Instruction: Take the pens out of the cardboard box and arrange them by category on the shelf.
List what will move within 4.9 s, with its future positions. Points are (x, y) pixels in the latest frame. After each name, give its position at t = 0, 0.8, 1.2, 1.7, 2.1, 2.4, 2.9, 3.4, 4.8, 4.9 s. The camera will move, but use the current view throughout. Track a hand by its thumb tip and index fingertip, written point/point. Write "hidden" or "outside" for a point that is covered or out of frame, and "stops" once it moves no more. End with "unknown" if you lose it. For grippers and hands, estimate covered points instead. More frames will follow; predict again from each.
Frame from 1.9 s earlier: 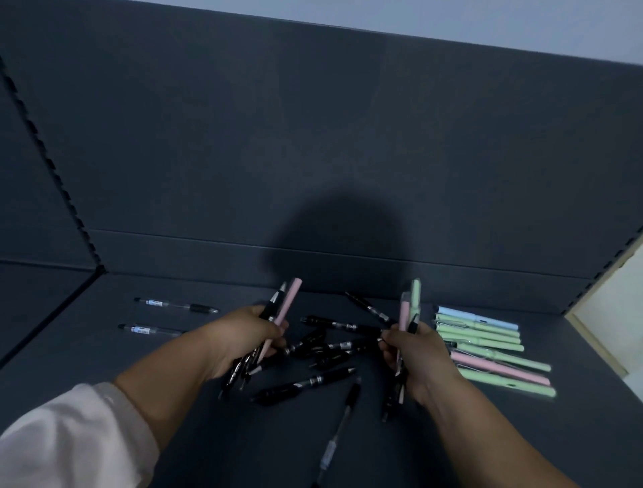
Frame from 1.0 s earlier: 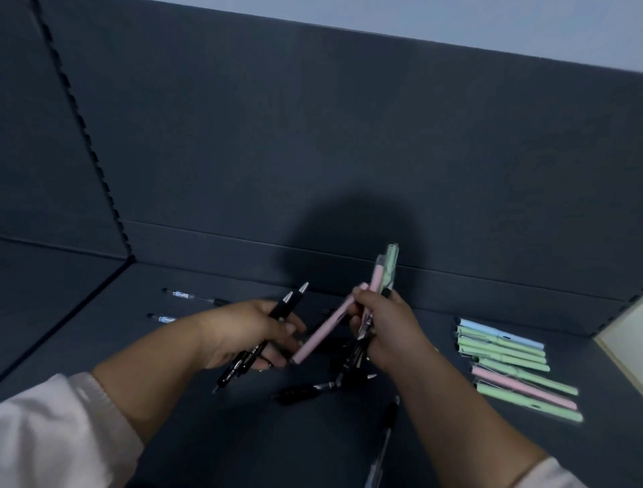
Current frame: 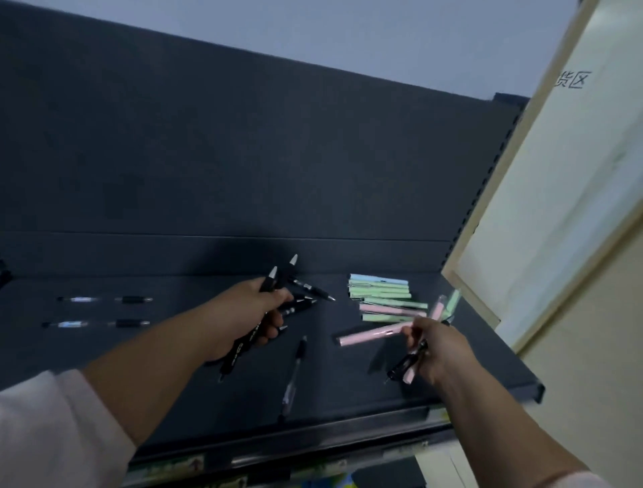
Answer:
pink pen: (375, 334) (391, 319) stops
pink pen: (424, 339) (426, 329) (412, 335) (456, 327) (452, 310) (404, 316) (417, 341) stops
green pen: (449, 308) (421, 291) (412, 310) (407, 310) (402, 315) (401, 343) stops
bunch of black pens: (256, 320) (359, 308) (355, 311) (339, 326) (338, 321) (340, 317) (345, 316) (316, 335) (250, 341) (250, 341)
black pen: (412, 357) (459, 345) (452, 343) (492, 339) (484, 330) (450, 330) (417, 307) (332, 321) (279, 339) (279, 339)
clear pen with black grip: (293, 377) (293, 377) (293, 377) (293, 377) (293, 377) (293, 377) (293, 377) (293, 377) (271, 371) (271, 359)
left hand: (286, 289)/(292, 298) (391, 281)/(391, 285) (396, 295)/(394, 295) (376, 318)/(374, 313) (373, 322)/(371, 316) (376, 317)/(371, 313) (373, 286)/(382, 299) (353, 298)/(357, 313) (184, 336)/(199, 326) (180, 332)/(192, 326)
right hand: (410, 322)/(412, 322) (432, 326)/(416, 310) (428, 337)/(414, 327) (458, 325)/(444, 320) (452, 303)/(444, 303) (418, 317)/(411, 314) (400, 276)/(398, 277) (337, 265)/(321, 275) (297, 362)/(290, 359) (298, 354)/(292, 353)

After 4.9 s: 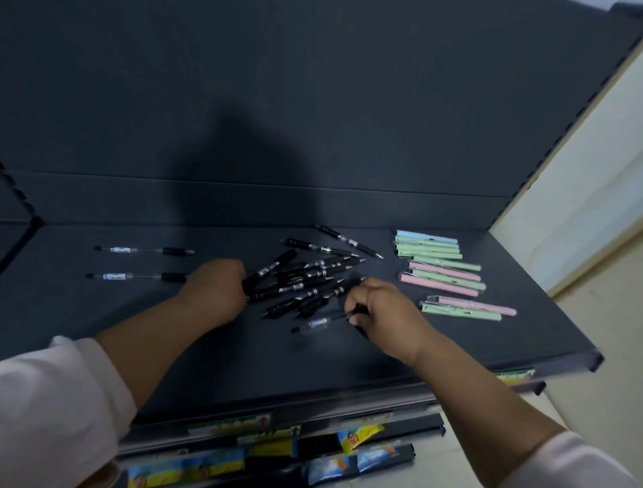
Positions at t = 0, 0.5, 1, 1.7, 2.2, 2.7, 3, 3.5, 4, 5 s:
clear pen with black grip: (328, 321) (338, 235) (308, 220) (165, 263) (165, 263) (165, 263) (165, 263) hidden hidden hidden
black pen: (265, 271) (279, 263) (257, 242) (121, 274) (293, 224) (310, 247) hidden hidden hidden hidden
left hand: (231, 289)/(242, 283) (273, 265)/(269, 265) (247, 254)/(256, 249) (146, 273)/(148, 270) (300, 264)/(257, 242) (314, 298)/(292, 232) (258, 294)/(239, 227) outside unknown
right hand: (354, 316)/(348, 315) (359, 242)/(359, 239) (320, 234)/(321, 231) (186, 240)/(169, 227) (320, 226)/(308, 225) (326, 245)/(317, 249) (290, 233)/(281, 232) outside unknown

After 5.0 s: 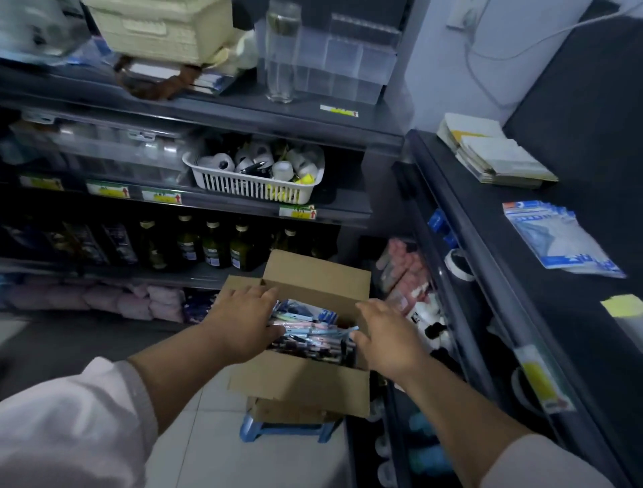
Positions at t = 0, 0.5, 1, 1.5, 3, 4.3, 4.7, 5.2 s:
bunch of blue set-square packs: hidden hidden hidden hidden (325, 239) (573, 267) (557, 270) (507, 232)
blue and white set-square pack: hidden hidden hidden hidden (377, 261) (627, 232) (578, 247) (567, 232)
left hand: (287, 322)/(280, 279) (301, 305)/(304, 280) (306, 316)/(311, 301) (306, 314)/(309, 307) (327, 231)/(329, 232) (585, 251)/(595, 250) (556, 260)/(567, 260) (505, 217)/(503, 215)
right hand: (350, 328)/(356, 298) (339, 317)/(342, 303) (324, 334)/(328, 321) (322, 370)/(317, 359) (388, 281)/(379, 277) (628, 268)/(637, 249) (581, 272)/(597, 260) (560, 245)/(568, 239)

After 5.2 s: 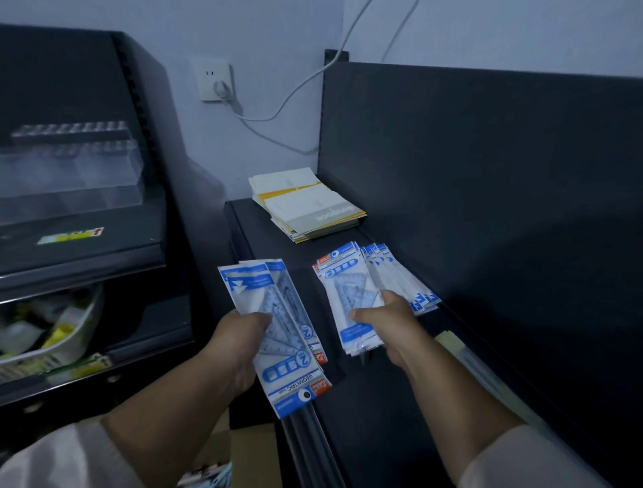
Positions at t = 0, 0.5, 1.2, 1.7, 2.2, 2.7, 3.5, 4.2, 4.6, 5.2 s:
bunch of blue set-square packs: (275, 337) (279, 337) (293, 334) (309, 358) (318, 343) (318, 285) (285, 283) stops
blue and white set-square pack: (352, 297) (312, 289) stops
left hand: (271, 318)/(273, 312) (274, 318)/(276, 312) (292, 325)/(296, 312) (325, 348)/(329, 340) (325, 346)/(323, 306) (254, 311)/(239, 269) (168, 350)/(164, 307) (71, 461)/(80, 418) outside/(129, 460) outside/(156, 473)
right hand: (350, 315)/(356, 303) (369, 298)/(372, 278) (328, 283)/(326, 281) (353, 302)/(367, 278) (345, 353)/(347, 340) (325, 290)/(327, 281) (238, 320)/(249, 290) (120, 450)/(135, 413) outside/(162, 464) outside/(186, 485)

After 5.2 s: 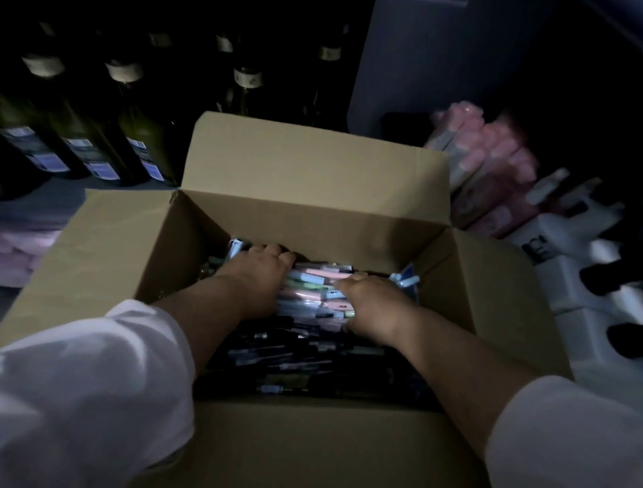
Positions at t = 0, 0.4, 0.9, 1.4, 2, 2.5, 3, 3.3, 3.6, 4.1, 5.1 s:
bunch of blue, pink and green pens: hidden (294, 295) (293, 202) hidden hidden hidden hidden hidden hidden hidden hidden
bunch of pink and blue pens: hidden (345, 287) (350, 293) (607, 106) hidden hidden hidden hidden hidden hidden hidden
clear pen with black grip: hidden hidden (348, 198) outside hidden hidden hidden hidden hidden hidden hidden
left hand: (282, 296)/(295, 251) (281, 283)/(290, 264) (310, 219)/(300, 215) unknown
right hand: (341, 321)/(333, 281) (343, 317)/(330, 283) (393, 299)/(352, 264) unknown

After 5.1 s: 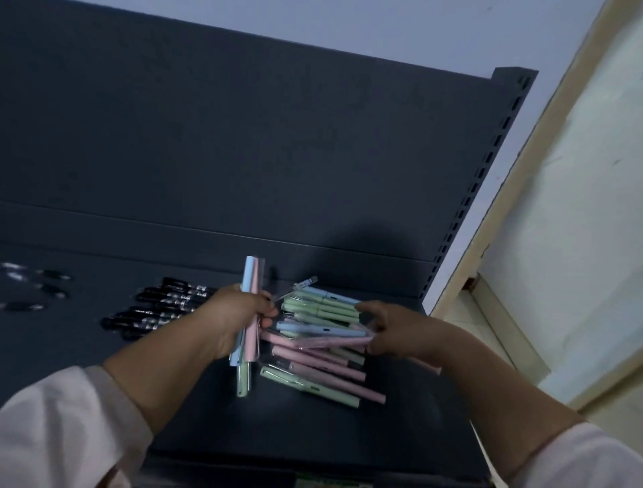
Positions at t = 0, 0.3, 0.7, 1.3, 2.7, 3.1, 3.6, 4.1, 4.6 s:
bunch of blue, pink and green pens: (247, 320) (254, 311) (242, 300) (202, 296) outside outside (149, 269) (322, 300) (329, 313)
clear pen with black grip: (293, 290) (299, 285) (300, 278) (268, 262) hidden outside stops
pink pen in clear sleeve: (407, 352) (403, 334) (355, 313) hidden (346, 305) stops
left hand: (271, 310)/(271, 302) (278, 301)/(278, 293) (270, 289)/(270, 286) (234, 277)/(233, 277) outside (25, 261)/(27, 263) (146, 290)/(155, 276) (286, 314)/(277, 269) (326, 374)/(304, 307)
right hand: (361, 348)/(352, 305) (384, 312)/(367, 309) (334, 310)/(321, 286) (246, 258)/(241, 254) outside (77, 236)/(77, 250) (181, 255)/(182, 261) (345, 294)/(343, 297) (376, 303)/(379, 298)

